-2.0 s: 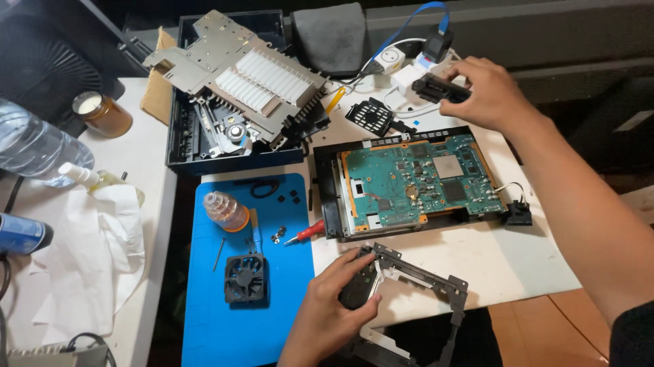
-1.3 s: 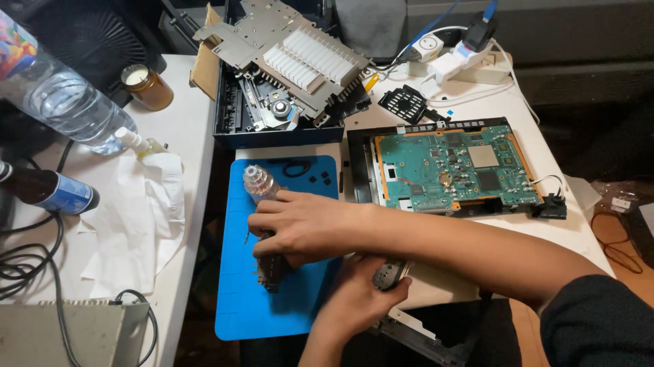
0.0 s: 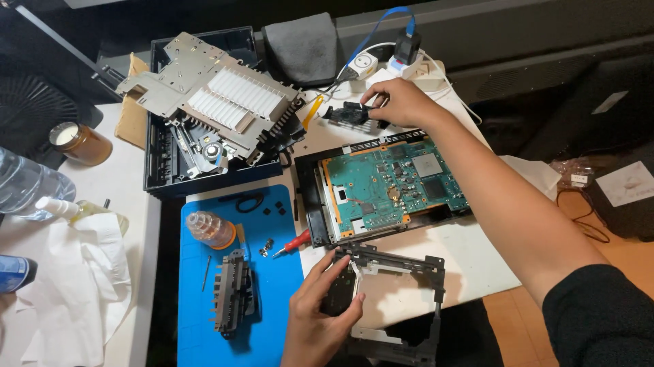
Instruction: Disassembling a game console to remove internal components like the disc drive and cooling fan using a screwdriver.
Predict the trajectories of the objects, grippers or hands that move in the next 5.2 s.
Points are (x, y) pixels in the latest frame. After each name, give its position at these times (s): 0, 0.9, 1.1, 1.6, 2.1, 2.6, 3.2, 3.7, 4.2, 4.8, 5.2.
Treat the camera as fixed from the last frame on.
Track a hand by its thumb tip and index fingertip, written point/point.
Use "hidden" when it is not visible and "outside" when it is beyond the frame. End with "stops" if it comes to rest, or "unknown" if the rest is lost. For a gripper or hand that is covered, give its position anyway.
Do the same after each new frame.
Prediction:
long black and gray port assembly: (231, 293) (231, 293) (231, 293) (231, 293) (231, 293) (228, 304) (201, 133) (193, 138) stops
black slotted plastic cover: (349, 115) (236, 268) (206, 184) (179, 100) stops
black disc drive frame: (386, 304) (390, 306) (389, 305) (387, 308) (390, 308) (387, 325) (378, 299) (371, 292) (334, 268) (352, 271) (360, 271)
console chassis with green motherboard: (386, 186) (386, 186) (386, 186) (386, 186) (386, 186) (386, 186) (386, 186) (386, 186) (387, 188) (387, 158) (381, 142)
left hand: (363, 299)/(347, 258) (363, 296)/(352, 259) (362, 297)/(352, 258) (362, 299)/(351, 257) (362, 297)/(353, 258) (362, 297)/(349, 263) (348, 290)/(331, 255) (342, 285)/(319, 249) (301, 276)/(270, 253) (320, 277)/(291, 248) (331, 274)/(304, 244)
right hand: (372, 114)/(362, 106) (267, 231)/(259, 235) (260, 170)/(243, 160) (217, 92)/(197, 78) (263, 241)/(253, 234) (235, 311)/(216, 307) (195, 155)/(174, 129) (210, 147)/(193, 120) (410, 220)/(391, 195) (387, 203)/(375, 169) (384, 188)/(374, 154)

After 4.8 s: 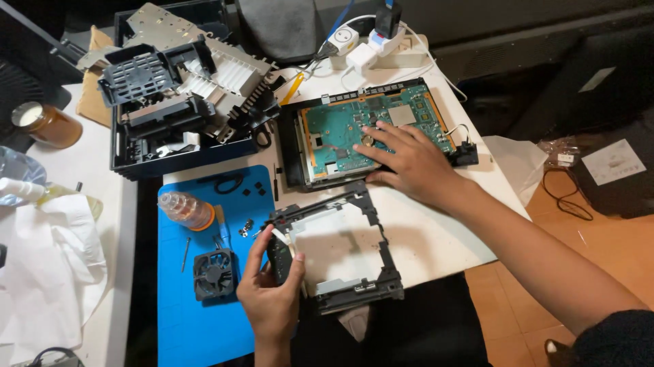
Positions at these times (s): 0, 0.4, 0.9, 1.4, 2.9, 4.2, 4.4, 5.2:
black disc drive frame: (333, 250) (344, 248) (345, 238) (361, 231) (377, 210) (360, 212) stops
console chassis with green motherboard: (368, 136) (361, 120) stops
small black screwdriver: (276, 187) (276, 187) (276, 187) (276, 187) (276, 187) (276, 172) (278, 172) (299, 197)
left hand: (299, 256)/(270, 227) (310, 252)/(283, 224) (304, 238)/(279, 215) (320, 231)/(294, 203) (269, 237)/(268, 208) (279, 201)/(276, 193) (283, 195)/(276, 199) (290, 208)/(297, 202)
right hand: (369, 182)/(356, 147) (366, 167)/(354, 131) (401, 264)/(361, 215) (411, 180)/(391, 168) (420, 183)/(415, 170) (415, 187)/(410, 180) stops

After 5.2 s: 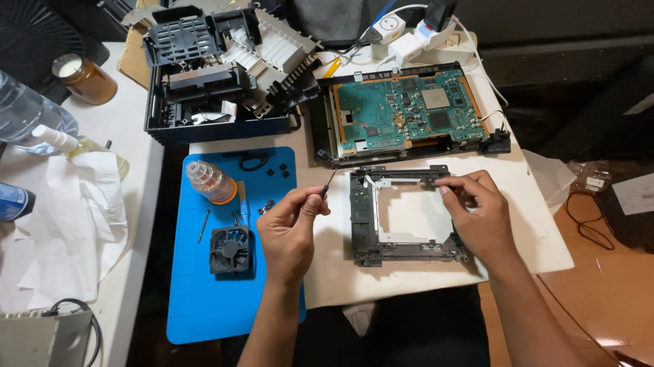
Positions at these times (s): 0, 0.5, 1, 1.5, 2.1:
small black screwdriver: (326, 187) (342, 207) (366, 233) stops
left hand: (316, 196)/(323, 191) (337, 208)/(341, 204) (364, 237)/(370, 237) (364, 239)/(370, 242) (367, 247)/(378, 243)
right hand: (443, 191)/(439, 184) (427, 201)/(427, 191) (367, 248)/(369, 240) (366, 237)/(369, 229) (363, 230)/(372, 226)

